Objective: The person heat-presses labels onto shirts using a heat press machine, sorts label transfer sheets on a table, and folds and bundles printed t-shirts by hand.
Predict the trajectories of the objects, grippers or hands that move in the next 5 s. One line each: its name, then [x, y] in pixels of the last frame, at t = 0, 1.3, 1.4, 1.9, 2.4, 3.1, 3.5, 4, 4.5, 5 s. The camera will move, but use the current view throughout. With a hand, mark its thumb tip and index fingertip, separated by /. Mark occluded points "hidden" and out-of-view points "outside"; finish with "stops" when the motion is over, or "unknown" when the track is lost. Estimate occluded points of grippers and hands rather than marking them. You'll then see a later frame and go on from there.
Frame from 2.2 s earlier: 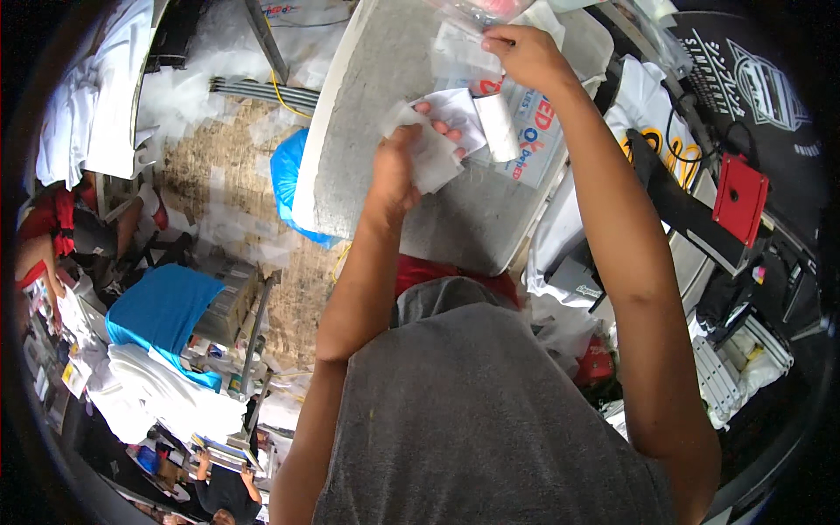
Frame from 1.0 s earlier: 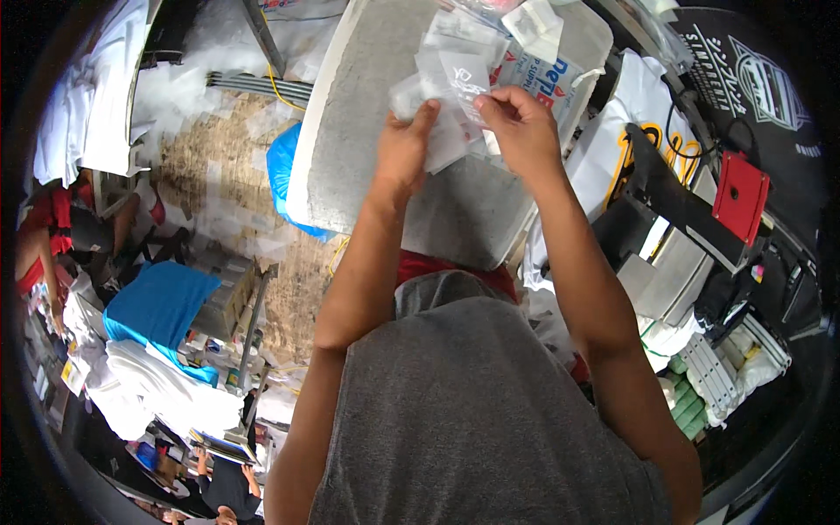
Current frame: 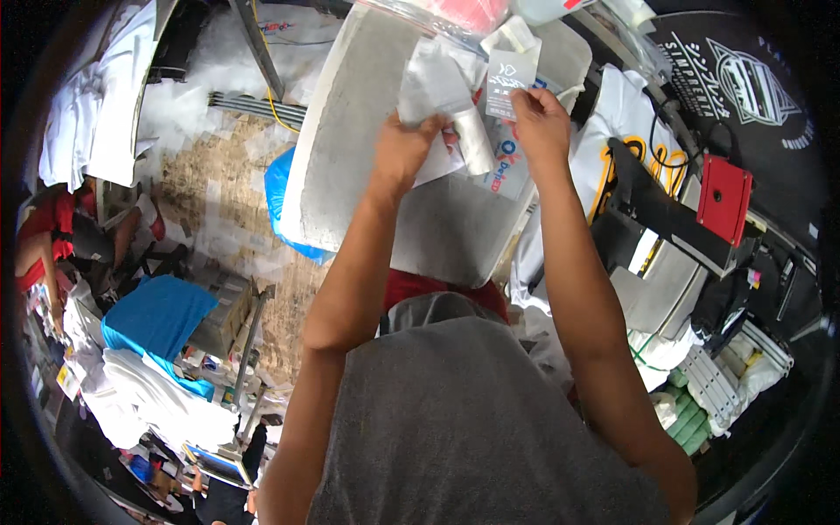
stack of printed label transfers: [430, 94] [416, 100] [416, 100] [409, 102] [388, 95] [430, 149] [437, 219] [468, 178] [508, 88] [511, 87]
single printed label transfer: [509, 84] [458, 55] [444, 59] [502, 64] [506, 87] hidden hidden hidden hidden hidden
left hand: [441, 118]/[437, 116] [437, 118]/[427, 108] [437, 118]/[426, 108] [426, 110]/[416, 98] [405, 84]/[403, 77] [426, 109]/[446, 100] [451, 177]/[459, 169] [481, 178]/[481, 157] [437, 156]/[441, 129] [425, 69]/[397, 38]
right hand: [513, 88]/[514, 94] [449, 66]/[474, 54] [439, 69]/[470, 50] [504, 70]/[509, 66] [506, 88]/[519, 78] [417, 176]/[430, 87] [441, 241]/[432, 144] [467, 207]/[478, 119] [526, 68]/[525, 57] [472, 79]/[494, 57]

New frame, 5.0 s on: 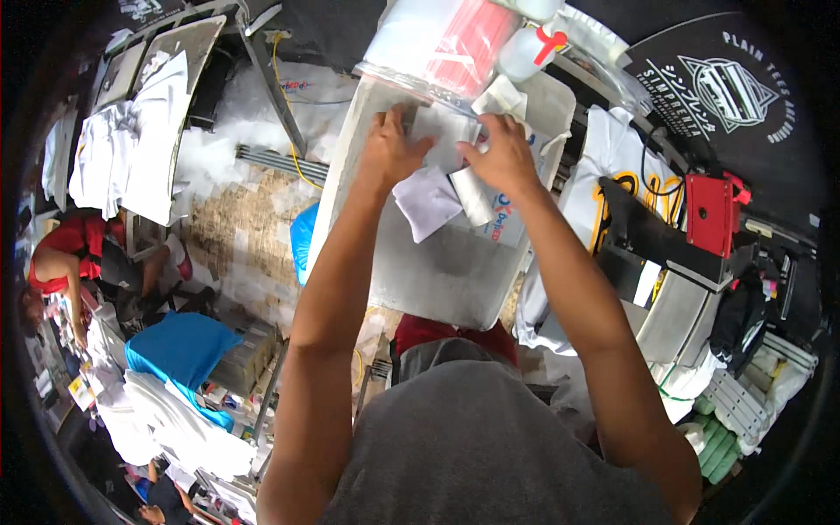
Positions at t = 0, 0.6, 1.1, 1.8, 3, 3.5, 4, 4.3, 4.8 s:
stack of translucent sheets: [441, 133] [440, 130] [398, 142] [424, 186] [478, 215] [493, 198] [502, 196] stops
small white roll: [471, 196] [470, 190] [469, 136] [461, 136] [472, 133] stops
single translucent sheet: hidden hidden hidden hidden hidden hidden [512, 220] [526, 236] [524, 219]
left hand: [427, 133]/[402, 105] [431, 129]/[411, 114] [389, 131]/[378, 127] [413, 167]/[411, 162] [464, 203]/[463, 195] [466, 187]/[458, 167] [459, 202]/[459, 194] [513, 228]/[511, 209] [513, 211]/[511, 196]
right hand: [467, 140]/[485, 117] [468, 207]/[484, 172] [476, 155]/[479, 117] [483, 148]/[471, 113] [486, 211]/[491, 204] [504, 190]/[516, 182] [528, 216]/[534, 204] [541, 234]/[551, 218] [575, 249]/[583, 232]

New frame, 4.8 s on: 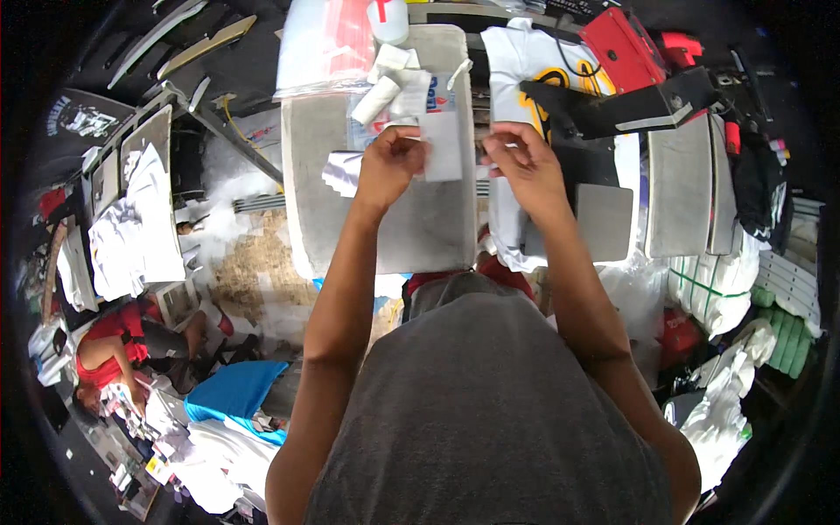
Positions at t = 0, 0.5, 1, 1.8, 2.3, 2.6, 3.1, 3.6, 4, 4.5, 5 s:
black T-shirt with BAD print: hidden hidden [666, 440] [672, 460] [641, 432] [633, 425] [685, 427] [728, 468] [753, 432] [790, 396] [806, 368]
left hand: [425, 143]/[421, 132] [397, 174]/[398, 167] [597, 142]/[598, 136] [695, 306]/[692, 306] [688, 301]/[684, 299] [673, 281]/[669, 277] [675, 382]/[676, 378] [693, 403]/[726, 383] [770, 397]/[775, 385] unknown
right hand: [487, 146]/[492, 129] [540, 277]/[538, 263] [644, 396]/[653, 399] [634, 451]/[628, 451] [612, 469]/[603, 475] [599, 469]/[591, 472] [651, 408]/[648, 401] [737, 478]/[742, 473] unknown

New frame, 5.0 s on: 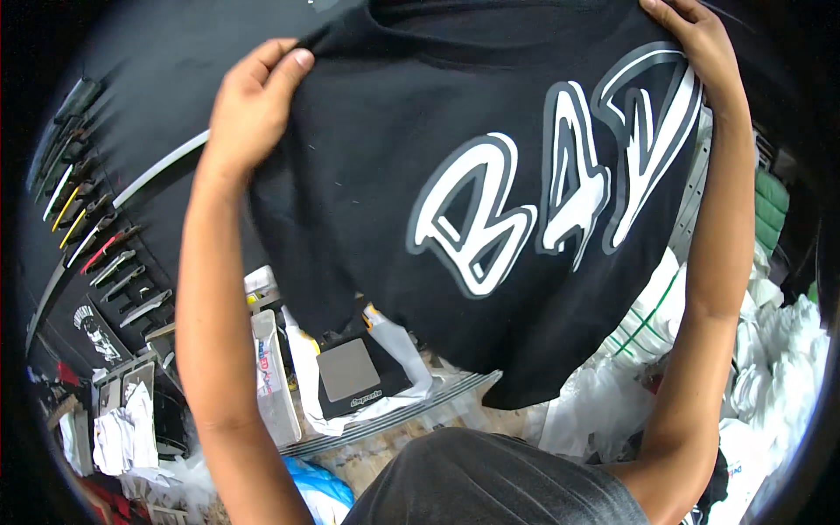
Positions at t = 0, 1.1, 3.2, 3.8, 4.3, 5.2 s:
black T-shirt with BAD print: [492, 203] [480, 247] hidden [512, 210] [528, 185] [616, 240]
right hand: outside/[646, 5] [629, 86]/[628, 102] unknown

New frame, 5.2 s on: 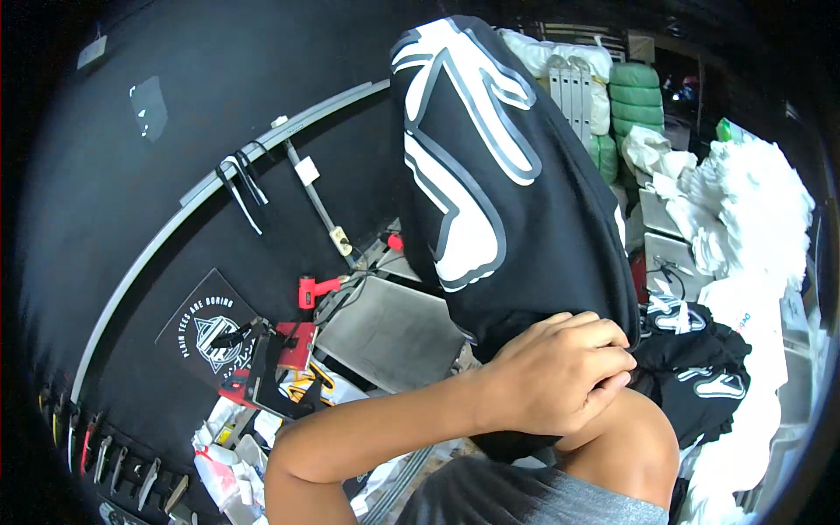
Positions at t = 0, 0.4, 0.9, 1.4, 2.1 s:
black T-shirt with BAD print: [505, 217] [504, 235] [428, 475] [449, 496] [378, 496]
left hand: [618, 378]/[625, 361] [531, 402]/[546, 386] outside outside outside
right hand: [464, 54]/[463, 64] [474, 96]/[472, 106] [528, 380]/[522, 372] [513, 399]/[510, 399] [459, 381]/[451, 377]

